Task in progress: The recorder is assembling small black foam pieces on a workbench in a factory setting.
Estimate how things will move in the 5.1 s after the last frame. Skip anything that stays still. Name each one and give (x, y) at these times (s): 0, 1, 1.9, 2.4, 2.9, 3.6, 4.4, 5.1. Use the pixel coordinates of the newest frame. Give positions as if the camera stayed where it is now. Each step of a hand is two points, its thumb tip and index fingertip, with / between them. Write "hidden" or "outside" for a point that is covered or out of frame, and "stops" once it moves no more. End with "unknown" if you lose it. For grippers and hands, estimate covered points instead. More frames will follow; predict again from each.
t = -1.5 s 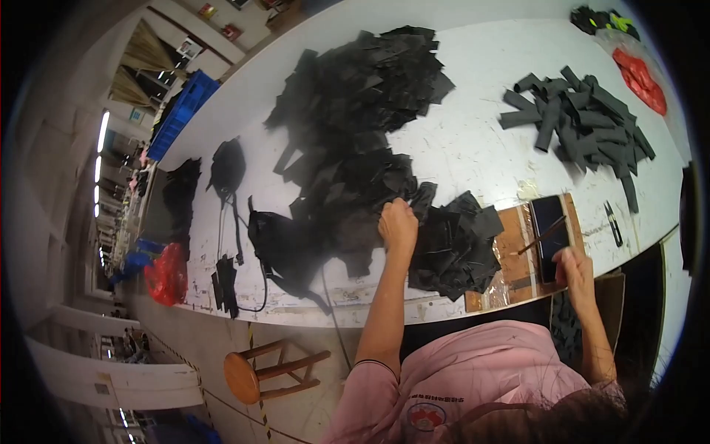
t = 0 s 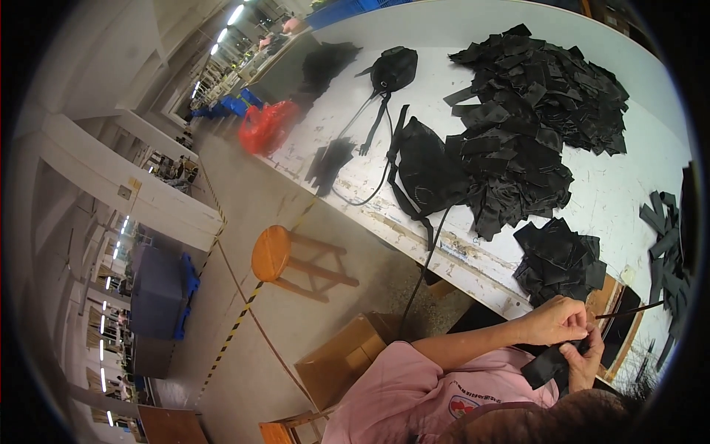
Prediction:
black fabric sleeve piece: (551, 364) (560, 356) (581, 318) (578, 316) (572, 311) (553, 304) (563, 284) (560, 307)
left hand: (582, 334)/(579, 325) (575, 327)/(565, 330) (552, 317)/(561, 305) (553, 324)/(558, 317) (550, 313)/(552, 307) (545, 306)/(550, 297) (553, 305)/(556, 290) (546, 310)/(552, 290)
right hand: (563, 345)/(578, 326) (579, 331)/(576, 337) (598, 298)/(593, 291) (596, 299)/(590, 292) (589, 293)/(585, 289) (556, 314)/(563, 305) (561, 310)/(570, 302) (567, 314)/(573, 306)

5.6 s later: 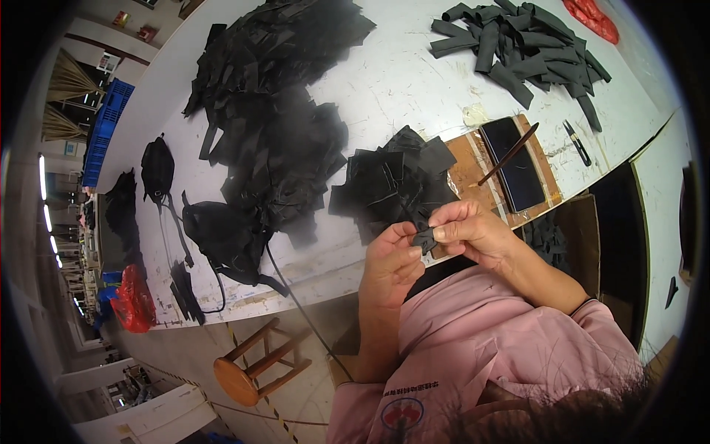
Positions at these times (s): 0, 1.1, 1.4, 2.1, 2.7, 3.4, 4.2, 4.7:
black fabric sleeve piece: (424, 235) (459, 266) (475, 244) (497, 151) (493, 151) (503, 138) (506, 150) (489, 151)
left hand: (415, 253)/(410, 228) (462, 286)/(462, 228) (460, 236)/(463, 219) (474, 149)/(485, 134) (477, 146)/(480, 127) (503, 148)/(504, 138) (522, 154)/(519, 141) (479, 135)/(485, 129)
right hand: (437, 232)/(435, 228) (470, 238)/(468, 244) (483, 230)/(486, 229) (511, 134)/(507, 154) (499, 135)/(502, 153) (526, 140)/(522, 134) (498, 174)/(506, 172) (495, 174)/(502, 175)

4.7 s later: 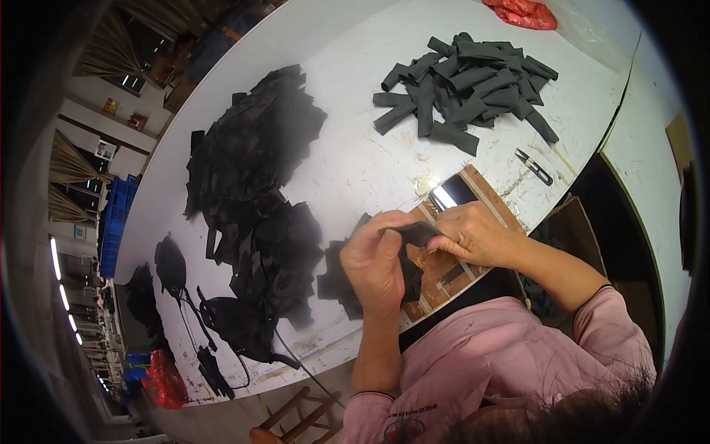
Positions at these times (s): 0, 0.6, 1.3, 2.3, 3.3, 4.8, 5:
black fabric sleeve piece: hidden hidden (351, 259) (406, 279) (438, 266) (425, 267) (426, 268)
left hand: (392, 233)/(399, 224) (413, 230)/(412, 220) (363, 266)/(342, 263) (394, 280)/(386, 267) (426, 278)/(424, 277) (413, 280)/(400, 290) (412, 280)/(401, 291)
right hand: (429, 248)/(444, 240) (430, 247)/(447, 234) (471, 184)/(465, 206) (425, 279)/(433, 276) (443, 269)/(435, 251) (439, 252)/(435, 244) (438, 256)/(432, 250)

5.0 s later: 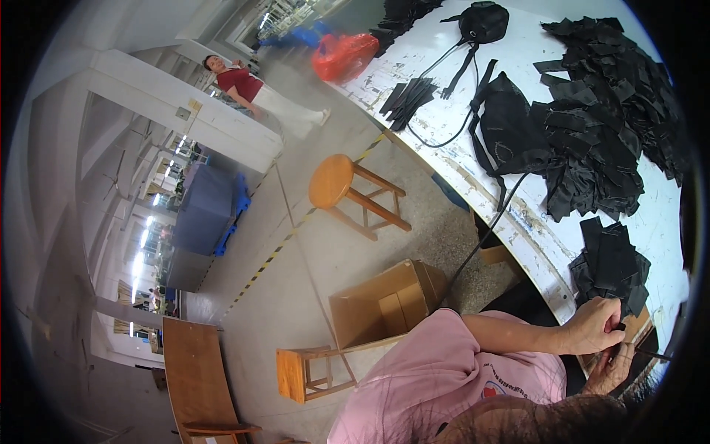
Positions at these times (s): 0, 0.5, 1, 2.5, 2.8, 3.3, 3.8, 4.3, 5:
black fabric sleeve piece: (616, 342) (612, 337) (606, 331) (583, 255) (589, 272) (595, 264) (582, 264) stops
left hand: (615, 336)/(608, 325) (607, 334)/(605, 331) (599, 320)/(601, 318) (292, 337)/(279, 339) (287, 424)/(284, 431) (292, 379)/(296, 380) (434, 295)/(435, 298) (436, 321)/(436, 322) (443, 316)/(444, 321)
right hand: (614, 347)/(622, 341) (610, 357)/(621, 343) (607, 351)/(616, 335) (578, 263)/(587, 263) (584, 264)/(593, 257) (595, 268)/(603, 261) (579, 277)/(586, 270) (579, 280)/(586, 268) (579, 284)/(585, 272)

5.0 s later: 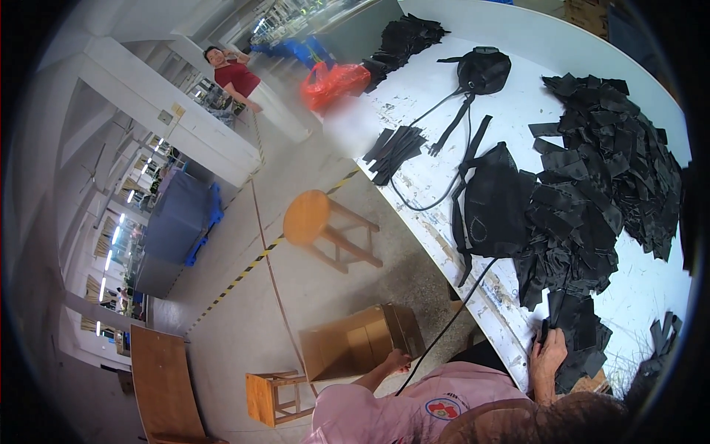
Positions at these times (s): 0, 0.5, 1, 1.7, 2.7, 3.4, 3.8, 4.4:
black fabric sleeve piece: (544, 331) (542, 332) (543, 331) (542, 330) (540, 330) (540, 329) (543, 335) (543, 371)
left hand: (410, 359)/(411, 363) (409, 359)/(411, 362) (325, 396)/(324, 398) (338, 397)/(340, 398) (432, 270)/(432, 266) (449, 242)/(448, 233) stops
right hand: (540, 346)/(548, 337) (539, 346)/(547, 336) (539, 345)/(547, 336) (540, 345)/(547, 337) (535, 344)/(544, 338) (537, 342)/(544, 337) (543, 340)/(550, 334) (546, 368)/(549, 368)

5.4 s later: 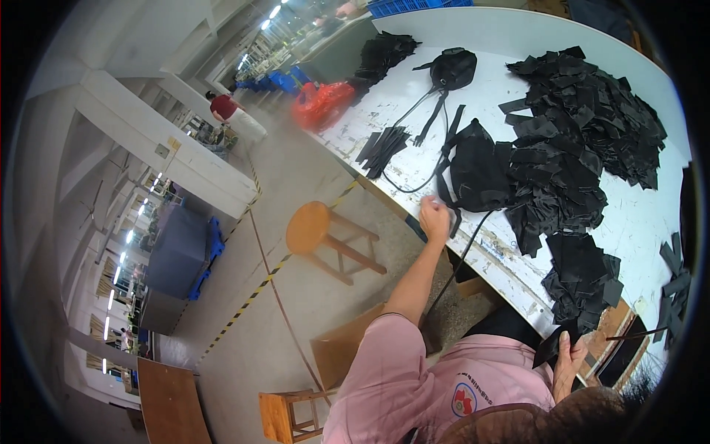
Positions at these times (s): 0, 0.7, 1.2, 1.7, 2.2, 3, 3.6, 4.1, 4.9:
black fabric sleeve piece: (554, 344) (568, 356) (577, 355) (599, 342) (596, 337) (579, 333) (587, 328) (597, 324) (583, 313)
left hand: (442, 208)/(437, 199) (537, 372)/(536, 374) (568, 335)/(553, 361) (592, 338)/(597, 333) (600, 322)/(597, 323) (580, 322)/(580, 318) (584, 318)/(587, 313) (588, 320)/(588, 317) (575, 310)/(576, 304)
right hand: (566, 334)/(560, 343) (581, 346)/(578, 346) (582, 351)/(581, 350) (598, 346)/(598, 343) (593, 350)/(603, 343) (574, 343)/(593, 329) (587, 332)/(594, 323) (596, 325)/(601, 321) (583, 320)/(587, 315)

